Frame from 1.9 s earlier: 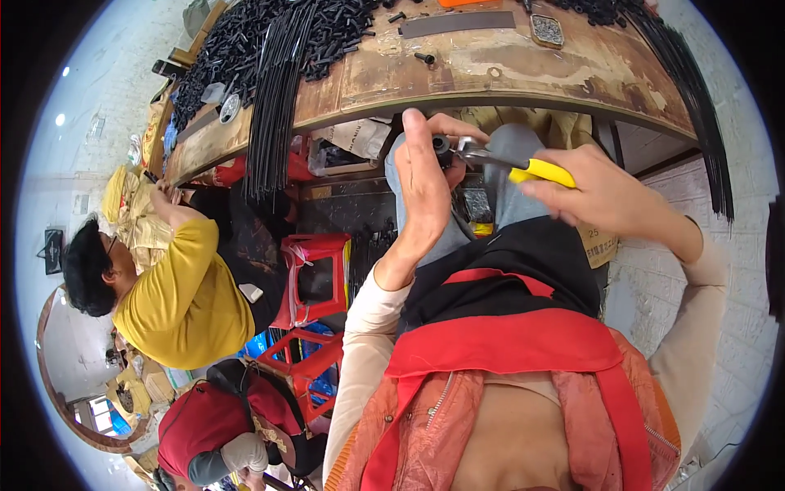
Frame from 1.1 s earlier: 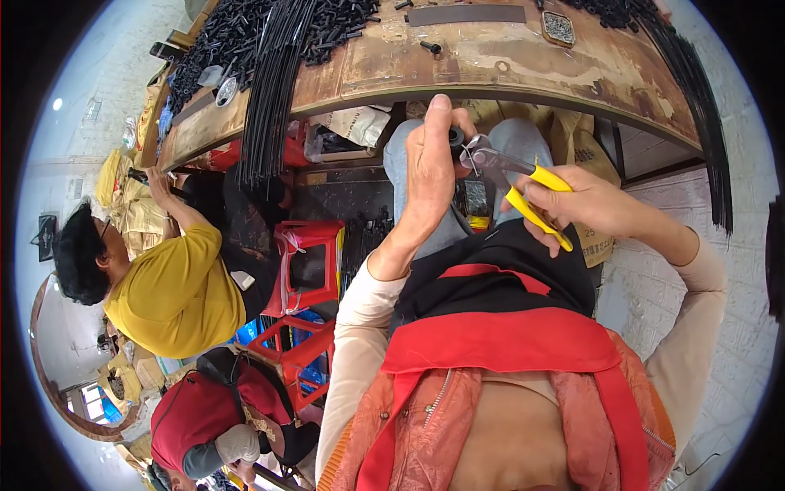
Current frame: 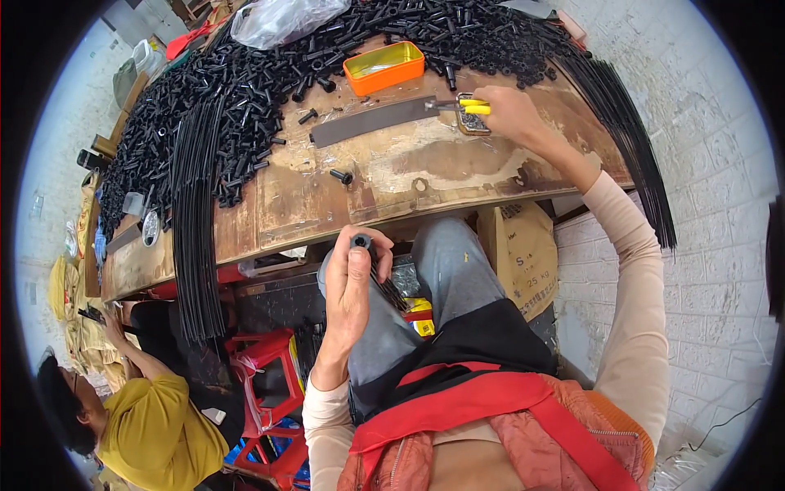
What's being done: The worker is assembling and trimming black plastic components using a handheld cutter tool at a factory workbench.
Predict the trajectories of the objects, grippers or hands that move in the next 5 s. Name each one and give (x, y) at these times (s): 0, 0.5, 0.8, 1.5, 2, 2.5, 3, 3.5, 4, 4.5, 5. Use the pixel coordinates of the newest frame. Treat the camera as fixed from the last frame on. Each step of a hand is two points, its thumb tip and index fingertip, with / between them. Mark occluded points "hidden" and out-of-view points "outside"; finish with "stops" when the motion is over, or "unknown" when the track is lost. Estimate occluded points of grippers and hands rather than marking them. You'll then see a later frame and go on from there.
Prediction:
yellow-handled cutting pliers: (464, 107) (514, 93) (518, 250) (528, 337) (522, 337) (488, 342) (506, 355) (520, 353) (531, 156) (553, 164) (553, 164)
black rib assembly with plastic hub: (378, 273) (407, 338) (415, 345) (430, 353) (429, 352) (420, 341) (418, 347) (426, 345) hidden hidden hidden
left hand: (359, 250)/(385, 247) (393, 317)/(417, 269) (398, 315)/(426, 266) (421, 341)/(456, 288) (431, 342)/(452, 277) (400, 307)/(439, 292) (406, 318)/(439, 314) (420, 323)/(450, 314) unknown
right hand: (484, 111)/(478, 100) (487, 100)/(481, 103) (467, 255)/(457, 243) (468, 311)/(469, 302) (464, 316)/(467, 291) (499, 333)/(498, 325) (498, 341)/(503, 339) (515, 341)/(508, 338) (518, 166)/(528, 163) (617, 138)/(619, 133) (630, 110)/(632, 114)

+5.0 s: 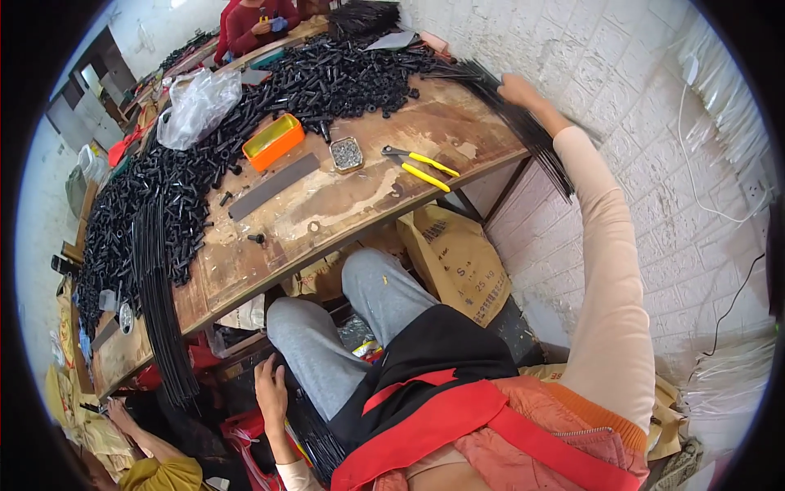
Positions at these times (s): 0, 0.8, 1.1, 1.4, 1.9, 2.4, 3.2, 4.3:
bundle of thin black umbrella ribs: (521, 108) (362, 36) (224, 227) (189, 232) (165, 201) (206, 184) (272, 298) (250, 238)
left hand: (279, 368)/(272, 355) (311, 193)/(315, 168) (255, 236)/(276, 240) (208, 223)/(228, 232) (171, 186)/(181, 195) (210, 212)/(229, 216) (290, 304)/(295, 280) (273, 252)/(289, 233)
right hand: (501, 90)/(505, 93) outside/(326, 8) (190, 133)/(202, 168) (207, 125)/(207, 154) (461, 49)/(469, 47) (322, 54)/(317, 52) (254, 229)/(244, 215) (204, 177)/(193, 185)

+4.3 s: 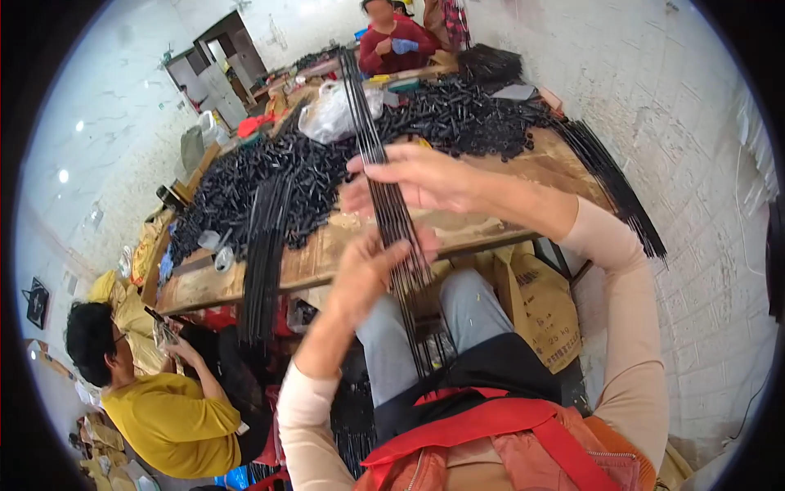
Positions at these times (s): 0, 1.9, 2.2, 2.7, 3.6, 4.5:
bundle of thin black umbrella ribs: (390, 215) (395, 232) (384, 210) (384, 197) (385, 218) (385, 221)
left hand: (404, 230)/(418, 223) (380, 237)/(383, 225) (386, 235)/(390, 219) (396, 232)/(394, 207) (383, 199)/(385, 190) (383, 203)/(386, 192)
right hand: (371, 160)/(356, 164) (396, 265)/(387, 259) (406, 223)/(400, 214) (417, 156)/(415, 155) (424, 195)/(389, 184) (437, 187)/(410, 173)

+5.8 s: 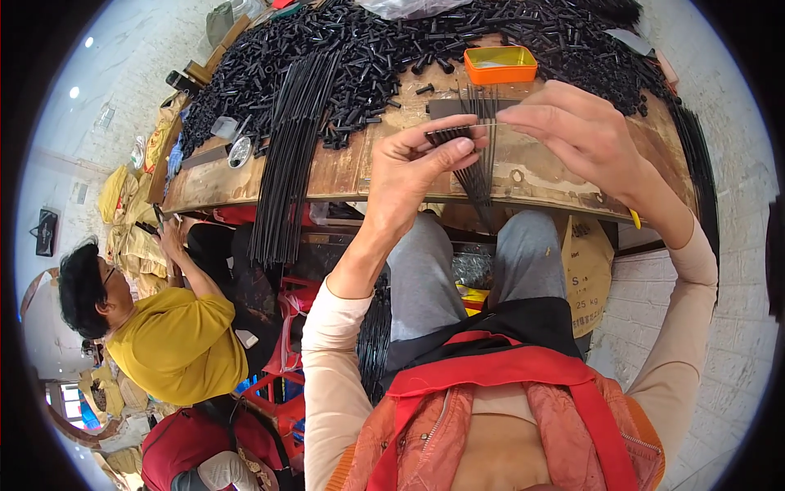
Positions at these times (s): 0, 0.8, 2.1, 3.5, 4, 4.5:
bundle of thin black umbrella ribs: (473, 172) (481, 170) (482, 171) hidden (479, 170) (481, 199)
thin metal wire: (478, 123) (448, 143) (502, 221) hidden (467, 204) (465, 251)
left hand: (466, 143)/(472, 118) (485, 211)/(488, 165) (490, 213)/(508, 165) unknown
right hand: (540, 133)/(513, 111) (542, 87)/(531, 75) (506, 69)/(505, 66) (501, 94)/(499, 88) (496, 68)/(487, 61) (511, 61)/(508, 59)

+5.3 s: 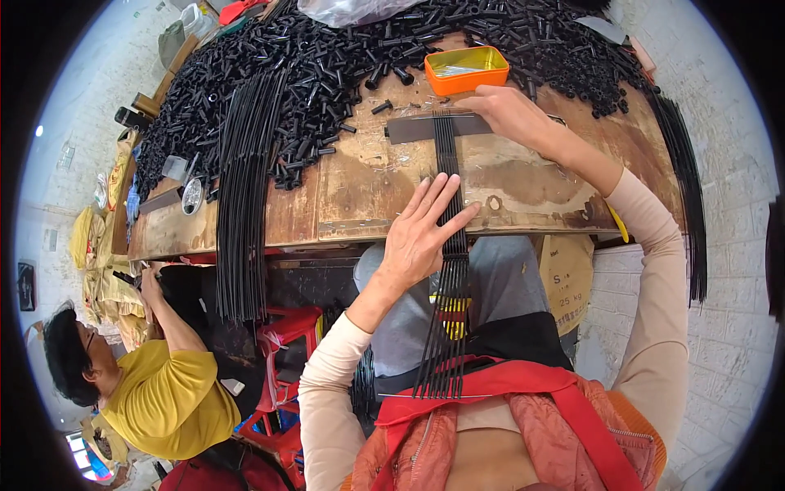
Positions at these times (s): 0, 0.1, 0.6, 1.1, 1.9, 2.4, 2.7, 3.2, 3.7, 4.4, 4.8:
bundle of thin black umbrella ribs: (455, 249) (455, 252) (457, 251) (457, 251) (457, 252) (456, 252) (458, 248) (483, 175) (535, 222) (497, 263) (468, 259)
thin metal wire: (444, 381) (444, 391) (446, 389) (446, 388) (446, 388) (448, 388) (449, 366) hidden hidden hidden hidden
thin metal wire: (449, 112) (449, 111) (448, 111) (445, 113) (434, 113) (431, 114) hidden hidden hidden hidden hidden
right hand: (481, 111)/(464, 102) (481, 113)/(462, 104) (483, 113)/(465, 104) (476, 109)/(465, 104) (466, 108)/(458, 104) (463, 105)/(455, 100) (462, 105)/(451, 91) (470, 241)/(458, 235) unknown

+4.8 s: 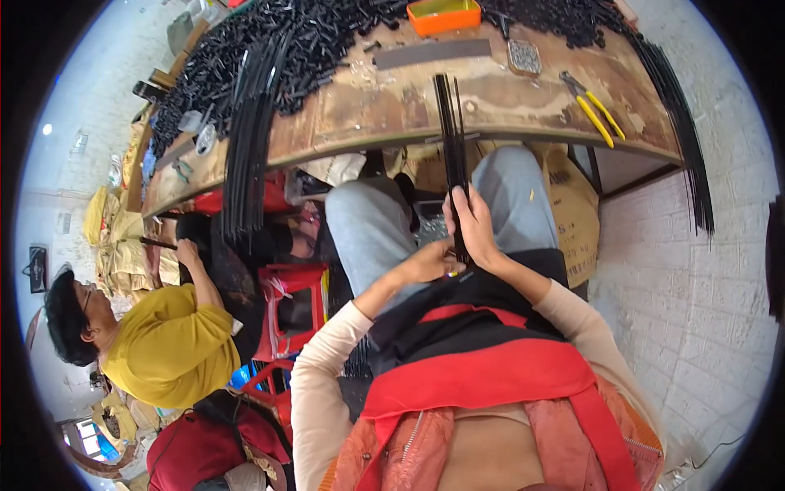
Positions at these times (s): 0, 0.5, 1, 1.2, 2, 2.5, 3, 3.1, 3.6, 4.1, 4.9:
bundle of thin black umbrella ribs: (455, 172) (456, 161) (455, 158) (457, 162) (503, 274) (471, 274) (468, 275) (468, 275) (473, 277) (472, 272) (468, 267)
black plastic runner tube: hidden (391, 24) (301, 28) (359, 47) (550, 133) (361, 180) (369, 205) stops
small black plastic cap: (372, 47) (372, 47) (372, 47) (375, 47) (372, 99) (369, 156) (387, 177) (387, 176) (396, 177) (405, 175) (406, 169)
left hand: (461, 267)/(467, 252) (386, 29)/(385, 29) (327, 29)/(323, 26) (373, 51)/(364, 53) (599, 196)/(601, 172) (377, 154)/(385, 147) (388, 180)/(393, 176) (388, 180)/(395, 175) (399, 185)/(395, 166) (405, 182)/(407, 178) (409, 185)/(400, 182)
right hand: (455, 192)/(451, 205) (444, 167)/(446, 171) (442, 164)/(443, 165) (442, 166)/(444, 168) (441, 206)/(435, 209) (437, 225)/(434, 224) (439, 222)/(437, 224) (440, 223)/(438, 224) (445, 222)/(444, 223) (444, 218)/(443, 220) (439, 214)/(439, 214)

